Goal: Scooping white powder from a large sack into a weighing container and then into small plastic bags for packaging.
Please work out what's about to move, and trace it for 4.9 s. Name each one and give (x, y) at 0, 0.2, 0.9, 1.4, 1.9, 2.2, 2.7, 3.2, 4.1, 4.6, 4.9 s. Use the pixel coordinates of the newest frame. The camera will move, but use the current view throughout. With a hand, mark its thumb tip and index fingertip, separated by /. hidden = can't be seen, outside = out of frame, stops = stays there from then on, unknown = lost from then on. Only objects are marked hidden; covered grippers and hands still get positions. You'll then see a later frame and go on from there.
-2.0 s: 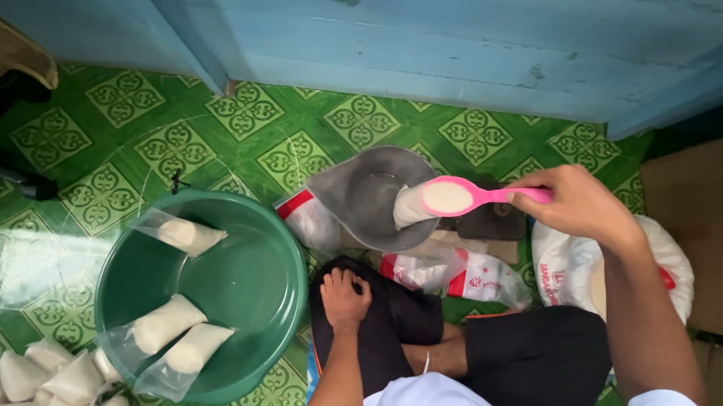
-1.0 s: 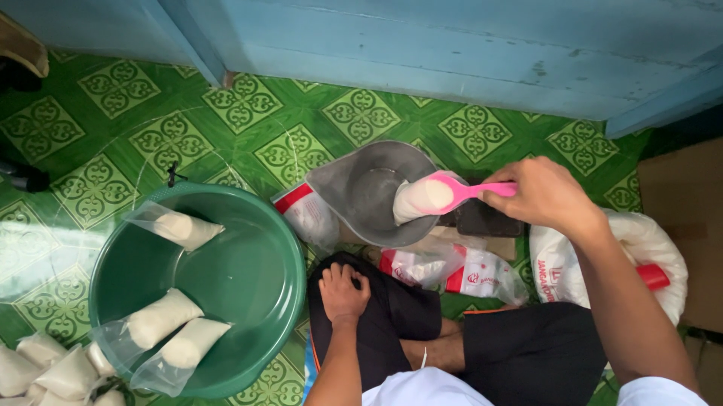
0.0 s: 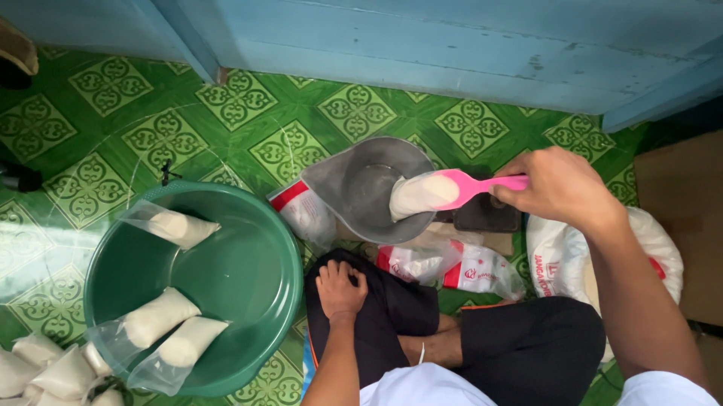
pink plastic spoon: (470, 187) (467, 186) (465, 186) (473, 184) (469, 189) (451, 198) (457, 189) (459, 190) (475, 190) (460, 185) (494, 196)
right hand: (498, 191)/(503, 182) (494, 191)/(498, 181) (490, 189)/(491, 182) (499, 187)/(503, 178) (489, 206)/(500, 204) (474, 207)/(489, 204) (480, 201)/(492, 203) (484, 200)/(487, 191) (495, 212)/(502, 212) (486, 213)/(485, 215) (518, 221)/(524, 217)

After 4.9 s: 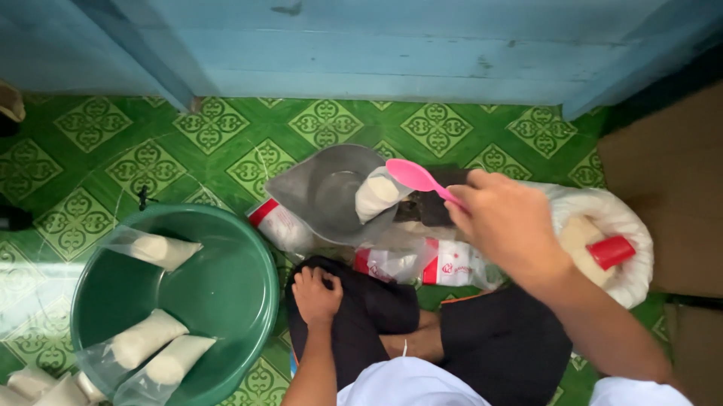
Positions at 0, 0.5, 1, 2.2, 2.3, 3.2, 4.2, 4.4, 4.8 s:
pink plastic spoon: (429, 184) (611, 245) (594, 285) (588, 271) (593, 272) (586, 272) (591, 240) (560, 226) (479, 197)
right hand: (452, 204)/(458, 201) (620, 271)/(617, 269) (596, 317)/(595, 299) (592, 291)/(590, 282) (594, 294)/(594, 284) (588, 301)/(585, 290) (630, 266)/(630, 254) (604, 246)/(601, 234) (515, 209)/(510, 195)

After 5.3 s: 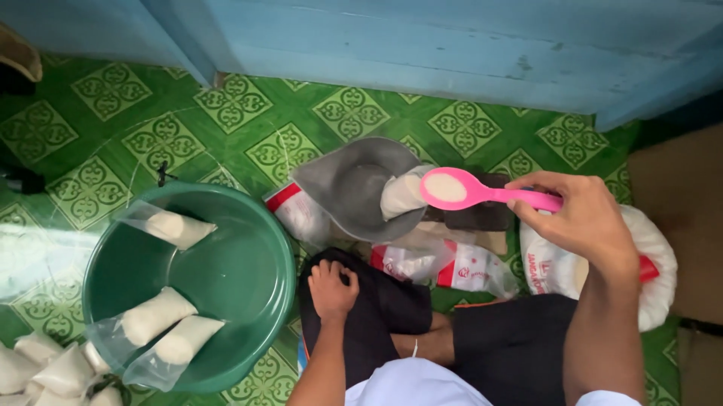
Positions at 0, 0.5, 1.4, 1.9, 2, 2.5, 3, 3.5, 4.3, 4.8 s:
pink plastic spoon: (481, 193) (466, 185) (460, 184) (464, 184) (467, 182) (478, 180) (475, 180) (474, 180) (458, 183) (462, 185)
right hand: (519, 205)/(510, 193) (506, 193)/(496, 181) (497, 192)/(487, 180) (504, 193)/(494, 178) (509, 191)/(497, 175) (518, 190)/(509, 173) (517, 191)/(507, 173) (510, 189)/(504, 171) (481, 195)/(481, 177) (487, 198)/(483, 181)

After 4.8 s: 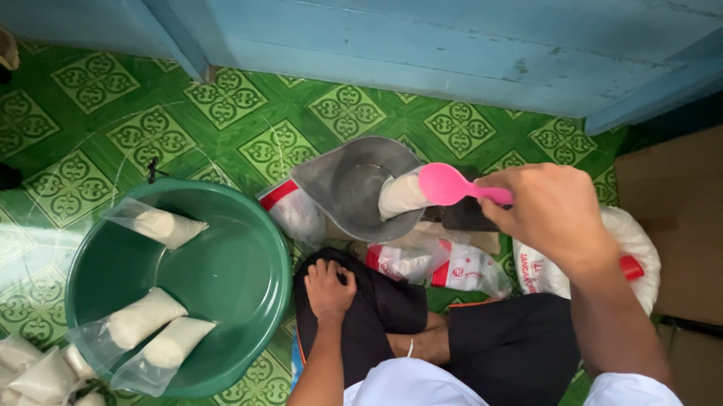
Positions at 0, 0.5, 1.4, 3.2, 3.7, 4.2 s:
pink plastic spoon: (464, 188) (535, 192) (591, 310) (598, 343) stops
left hand: (343, 271)/(338, 275) (342, 272)/(337, 275) (340, 272)/(335, 270) (296, 404)/(287, 378) outside/(305, 394) outside
right hand: (487, 201)/(483, 184) (562, 215)/(563, 204) (603, 324)/(599, 318) outside/(639, 387) unknown

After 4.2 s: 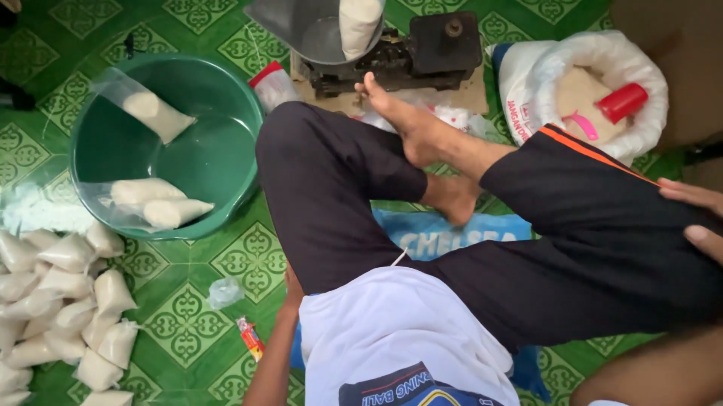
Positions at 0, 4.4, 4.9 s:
pink plastic spoon: (583, 124) (594, 121) (601, 117)
right hand: (690, 228)/(666, 193) (596, 137)/(586, 138) (610, 138)/(597, 139)

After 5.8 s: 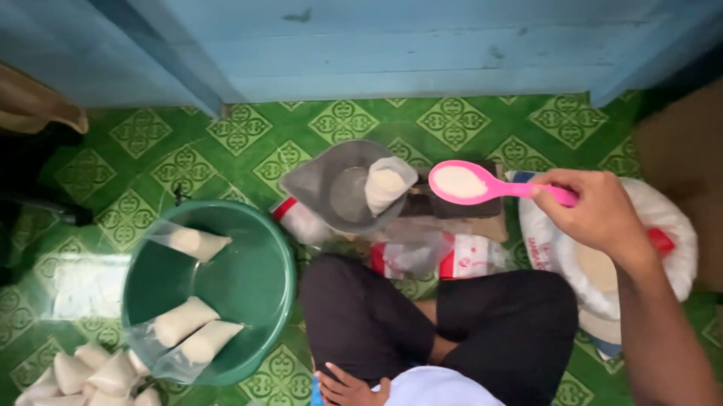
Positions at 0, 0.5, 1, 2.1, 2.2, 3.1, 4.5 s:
pink plastic spoon: (495, 187) (439, 171) (420, 168) (411, 171) (413, 170) (422, 170) (458, 172)
left hand: (388, 371)/(326, 366) (389, 373)/(328, 364) (388, 378)/(330, 363) (386, 368)/(329, 361) (385, 366)/(330, 362) (390, 370)/(330, 363) (363, 311)/(329, 290)
right hand: (541, 192)/(532, 188) (466, 174)/(461, 166) (443, 169)/(441, 161) (430, 172)/(431, 163) (431, 173)/(432, 162) (437, 171)/(440, 161) (488, 181)/(486, 168)

